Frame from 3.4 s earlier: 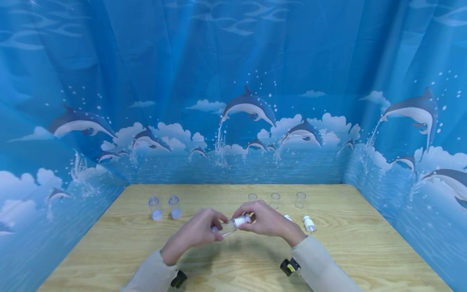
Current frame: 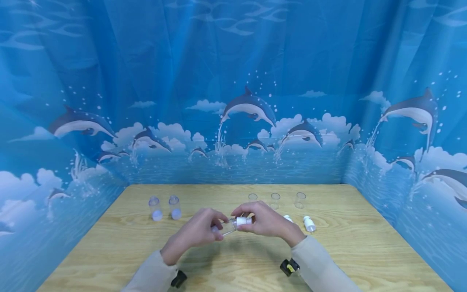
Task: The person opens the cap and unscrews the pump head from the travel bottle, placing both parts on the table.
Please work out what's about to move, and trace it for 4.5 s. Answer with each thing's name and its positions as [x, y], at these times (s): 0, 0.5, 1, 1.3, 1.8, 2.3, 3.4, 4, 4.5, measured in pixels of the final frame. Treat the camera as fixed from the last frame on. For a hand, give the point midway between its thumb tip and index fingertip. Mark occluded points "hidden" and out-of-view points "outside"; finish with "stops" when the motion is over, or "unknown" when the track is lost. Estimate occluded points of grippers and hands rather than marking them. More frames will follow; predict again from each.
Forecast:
white pump head: [242, 221] [244, 221] [248, 216] [252, 214] [254, 213] [257, 213] [258, 203] stops
right hand: [233, 223] [234, 223] [240, 219] [244, 218] [248, 218] [250, 219] [253, 206] stops

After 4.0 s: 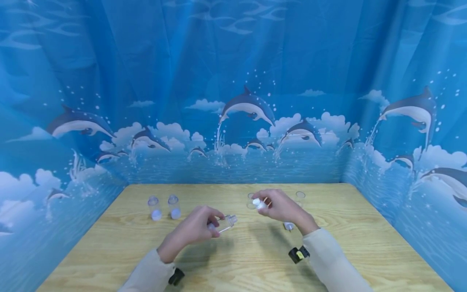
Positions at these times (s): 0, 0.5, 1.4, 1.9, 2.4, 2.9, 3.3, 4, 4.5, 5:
white pump head: [258, 204] [257, 204] [261, 212] [261, 213] [259, 215] [256, 216] stops
right hand: [254, 206] [252, 207] [256, 215] [257, 216] [255, 218] [252, 219] stops

